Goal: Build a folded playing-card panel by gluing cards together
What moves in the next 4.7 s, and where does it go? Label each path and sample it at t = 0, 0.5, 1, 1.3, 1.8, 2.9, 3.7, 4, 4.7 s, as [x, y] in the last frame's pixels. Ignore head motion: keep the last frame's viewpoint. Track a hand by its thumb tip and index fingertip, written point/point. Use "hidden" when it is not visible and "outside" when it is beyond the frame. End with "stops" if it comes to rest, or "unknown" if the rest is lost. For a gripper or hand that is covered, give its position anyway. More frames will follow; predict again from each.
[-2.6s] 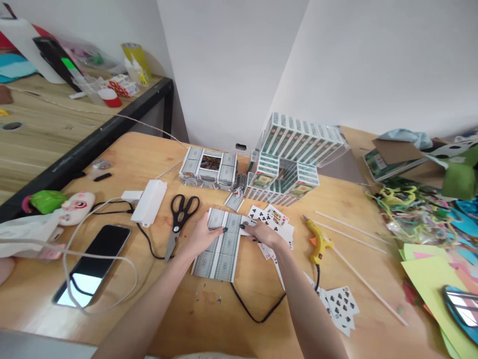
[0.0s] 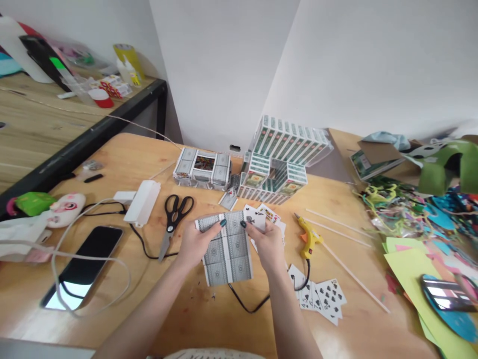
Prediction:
grey playing-card panel: [226, 249] [227, 251] [225, 251] [225, 251] [224, 254] [224, 246] [213, 233] stops
ace of clubs card: [253, 222] [249, 218] [240, 221] [233, 223] [236, 227] [238, 220] [225, 206] [223, 202] [224, 202]
seven of clubs card: [255, 212] [255, 212] [255, 212] [255, 212] [255, 212] [255, 212] [250, 216] [251, 214] [246, 216]
left hand: [224, 223]/[225, 217] [222, 222]/[222, 218] [223, 222]/[223, 218] [223, 224]/[222, 220] [229, 225]/[227, 218] [228, 224]/[227, 219] [215, 229]/[214, 224] [213, 226]/[211, 216] [213, 226]/[209, 216]
right hand: [246, 221]/[246, 223] [254, 215]/[242, 216] [238, 217]/[231, 224] [239, 215]/[234, 230] [242, 218]/[243, 233] [241, 224]/[239, 235] [250, 218]/[254, 221] [249, 218]/[248, 222] [243, 219]/[244, 225]

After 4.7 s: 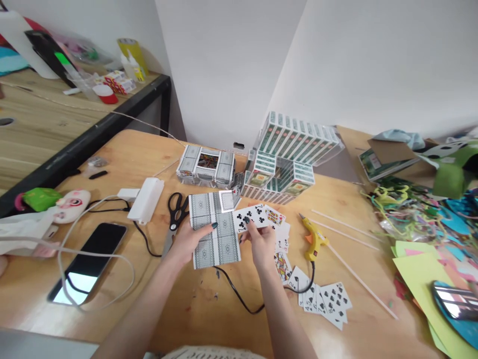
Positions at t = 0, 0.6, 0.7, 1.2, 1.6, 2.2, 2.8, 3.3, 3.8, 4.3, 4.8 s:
ace of clubs card: [227, 201] [225, 201] [226, 201] [231, 206] [234, 208] [234, 209] [240, 210] [251, 210] [251, 212] [248, 209] [247, 205]
seven of clubs card: [251, 217] [248, 220] [247, 219] [249, 229] [250, 234] [247, 234] [250, 230] [250, 236] [250, 238] [249, 229] [250, 230]
left hand: [216, 225]/[212, 214] [212, 226]/[210, 218] [212, 225]/[210, 218] [216, 227]/[214, 220] [219, 229]/[215, 216] [219, 230]/[215, 218] [225, 231]/[222, 219] [223, 232]/[220, 220] [222, 232]/[218, 216] stops
right hand: [247, 219]/[247, 225] [246, 221]/[244, 226] [246, 221]/[243, 230] [246, 229]/[247, 231] [243, 232]/[245, 236] [239, 232]/[240, 241] [234, 229]/[249, 213] [258, 221]/[254, 225] [260, 223]/[253, 226] [242, 234]/[239, 233] [256, 228]/[239, 236]

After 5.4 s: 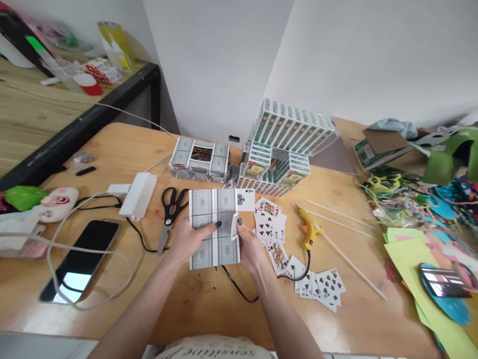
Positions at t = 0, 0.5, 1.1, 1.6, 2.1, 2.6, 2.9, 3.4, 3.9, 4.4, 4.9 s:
grey playing-card panel: [214, 228] [217, 227] [216, 228] [219, 225] [211, 222] [204, 214] [204, 211] [206, 212] [212, 216] stops
ace of clubs card: [244, 199] [246, 200] [243, 200] [244, 196] [234, 193] [221, 181] [224, 179] [234, 186] [242, 194] [245, 193] [239, 186]
seven of clubs card: [235, 226] [232, 224] [230, 224] [231, 221] [225, 215] [217, 203] [218, 204] [223, 208] [228, 215] [231, 215] [230, 207]
jack of hearts card: [269, 208] [269, 208] [269, 208] [269, 208] [267, 209] [264, 215] [251, 223] [242, 236] [245, 243] [247, 240] [249, 231]
left hand: [218, 223]/[215, 213] [222, 225]/[218, 214] [222, 223]/[218, 215] [224, 221]/[221, 213] [215, 221]/[212, 211] [206, 213]/[202, 204] [207, 212]/[203, 205] [209, 212]/[205, 206] [213, 216]/[210, 210] [216, 215]/[214, 208] [212, 212]/[211, 204]
right hand: [235, 224]/[230, 227] [235, 222]/[229, 231] [234, 218]/[228, 229] [234, 221]/[227, 233] [268, 213]/[271, 201] [266, 213]/[264, 214] [255, 219]/[250, 218] [245, 229]/[235, 229] [247, 235]/[238, 239] [246, 231]/[240, 237] [250, 217]/[249, 215]

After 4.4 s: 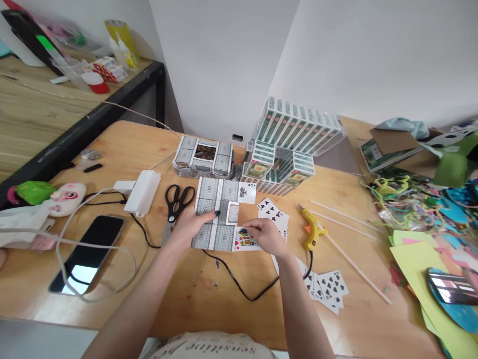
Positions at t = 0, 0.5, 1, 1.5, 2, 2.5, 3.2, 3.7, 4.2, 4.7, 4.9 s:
grey playing-card panel: [216, 213] [215, 211] [216, 215] [224, 228] [225, 227] [224, 206] [209, 205] [209, 204] [214, 210] stops
ace of clubs card: [247, 192] [241, 185] [225, 180] [213, 192] [214, 193] [233, 168] [237, 177] [239, 181] [244, 192] [248, 195] [248, 194]
seven of clubs card: [233, 213] [232, 206] [232, 205] [229, 210] [232, 211] [238, 192] [227, 201] [228, 202] [239, 213] [245, 217] [246, 216]
jack of hearts card: [249, 239] [251, 230] [259, 206] [251, 199] [252, 200] [265, 198] [247, 220] [244, 223] [239, 235] [244, 241] [246, 239]
left hand: [218, 214]/[216, 206] [215, 211]/[214, 202] [204, 207]/[206, 198] [215, 215]/[213, 204] [220, 223]/[212, 205] [210, 219]/[216, 210] [204, 209]/[198, 194] [211, 216]/[198, 193] [212, 223]/[203, 200] [214, 226]/[207, 202] [215, 225]/[208, 202]
right hand: [247, 230]/[242, 236] [252, 216]/[251, 214] [244, 222]/[243, 217] [254, 218]/[247, 217] [246, 221]/[248, 214] [250, 218]/[249, 209] [230, 227]/[232, 226] [238, 225]/[244, 213] [240, 222]/[241, 205] [247, 221]/[245, 219] [249, 220]/[248, 216]

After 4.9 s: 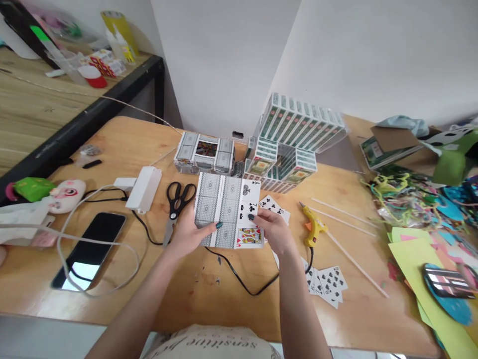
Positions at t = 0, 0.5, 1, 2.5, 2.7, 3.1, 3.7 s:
grey playing-card panel: [218, 209] [215, 205] [214, 200] [218, 201] stops
ace of clubs card: [250, 190] [246, 182] [245, 178] [251, 185] [252, 184] [256, 186] [256, 183]
seven of clubs card: [248, 212] [246, 204] [245, 200] [248, 206] [249, 206] [253, 207] [253, 206]
jack of hearts card: [249, 235] [249, 228] [250, 224] [250, 231] [250, 232] [250, 230] [250, 228]
left hand: [217, 222]/[210, 199] [216, 216]/[207, 196] [216, 212]/[205, 191] [219, 223]/[212, 200] stops
right hand: [252, 217]/[250, 213] [249, 228]/[250, 236] [250, 222]/[250, 237] [245, 233]/[245, 244] [245, 234]/[245, 245] [240, 234]/[242, 248] [239, 231]/[240, 244]

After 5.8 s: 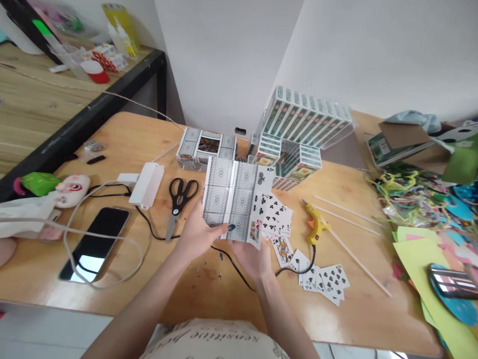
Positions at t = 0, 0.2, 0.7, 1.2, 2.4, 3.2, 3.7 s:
grey playing-card panel: [230, 198] [232, 197] [232, 198] [230, 199] [218, 206] [231, 247] [226, 231]
ace of clubs card: [264, 178] [262, 177] [266, 177] [260, 175] [237, 176] [205, 211] [193, 211]
seven of clubs card: [261, 204] [257, 200] [264, 201] [260, 198] [244, 196] [228, 209] [215, 204]
jack of hearts card: [255, 231] [251, 230] [245, 225] [244, 223] [251, 215] [250, 208] [236, 195]
left hand: [232, 222]/[221, 200] [232, 223]/[222, 200] [233, 221]/[225, 198] [236, 221]/[225, 201] [220, 220]/[218, 215] [211, 216]/[217, 206] [209, 218]/[208, 210]
right hand: [251, 225]/[240, 221] [249, 222]/[241, 222] [251, 220]/[247, 235] [248, 220]/[241, 226] [248, 217]/[240, 219] [255, 212]/[250, 220] [273, 204]/[279, 194]

